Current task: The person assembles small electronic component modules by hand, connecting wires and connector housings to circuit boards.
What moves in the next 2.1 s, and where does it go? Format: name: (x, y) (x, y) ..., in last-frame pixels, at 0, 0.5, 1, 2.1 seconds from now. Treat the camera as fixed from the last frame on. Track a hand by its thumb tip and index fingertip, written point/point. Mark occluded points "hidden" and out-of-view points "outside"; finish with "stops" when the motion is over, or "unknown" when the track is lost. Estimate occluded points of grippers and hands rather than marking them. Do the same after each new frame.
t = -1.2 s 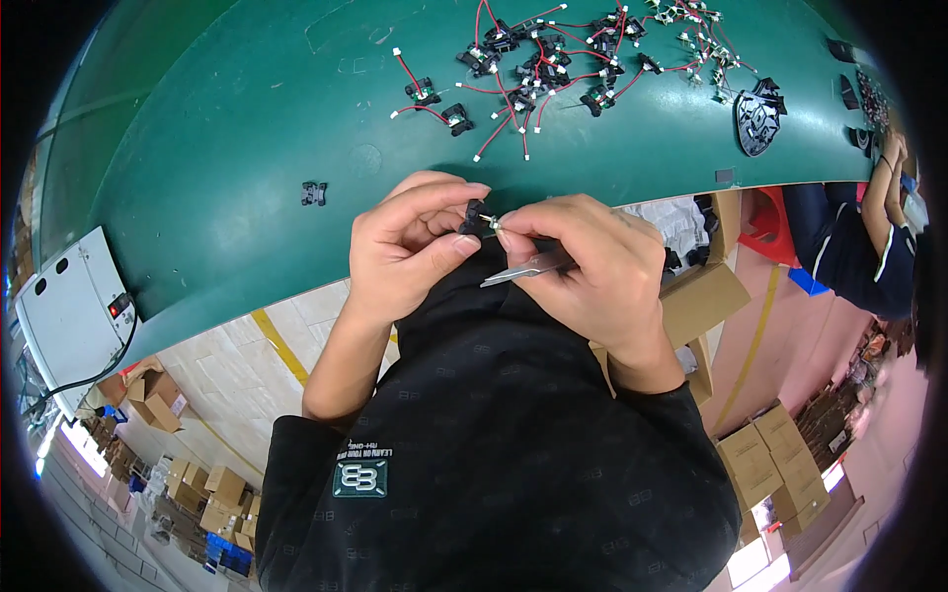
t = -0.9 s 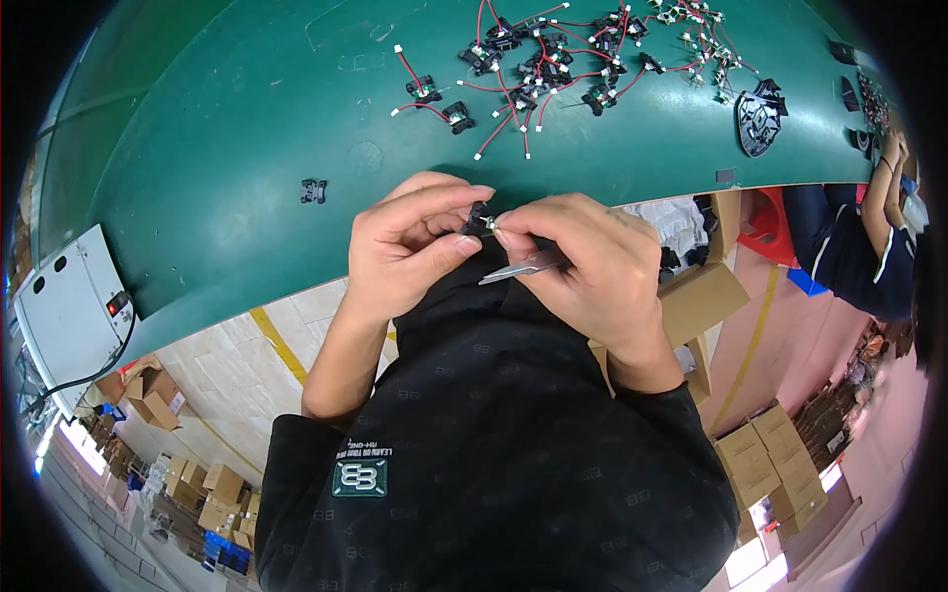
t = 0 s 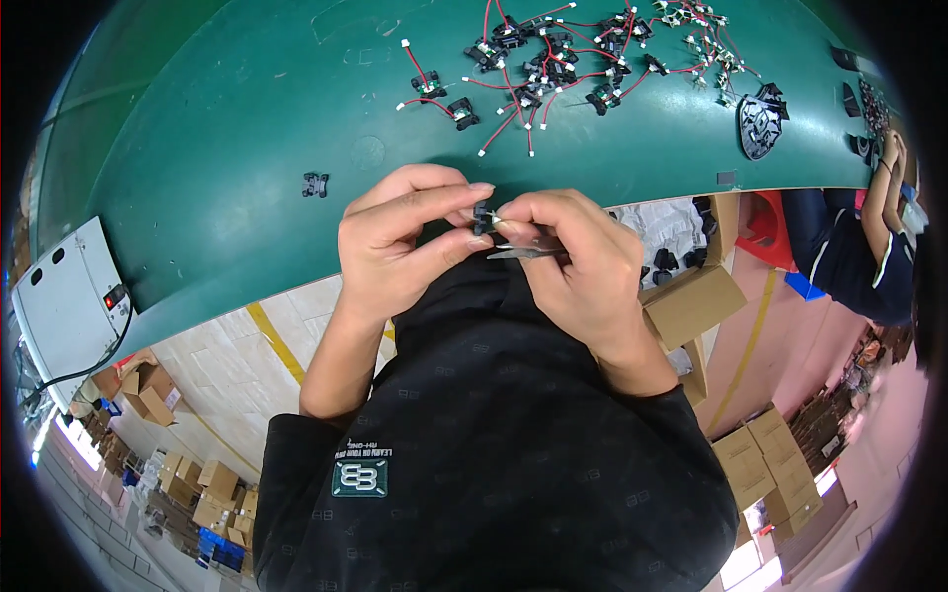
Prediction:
small black plastic housing: (483, 219) (488, 223) (488, 218) (465, 229)
small circuit board with red wire: (496, 221) (500, 222) (500, 219) (478, 231)
metal tweezers: (529, 252) (529, 256) (529, 243) (652, 203)
left hand: (481, 238)/(478, 184) (486, 242)/(493, 194) (483, 238)/(490, 191) (473, 269)/(466, 186)
right hand: (516, 227)/(518, 212) (523, 231)/(520, 217) (517, 230)/(516, 213) (563, 212)/(559, 189)

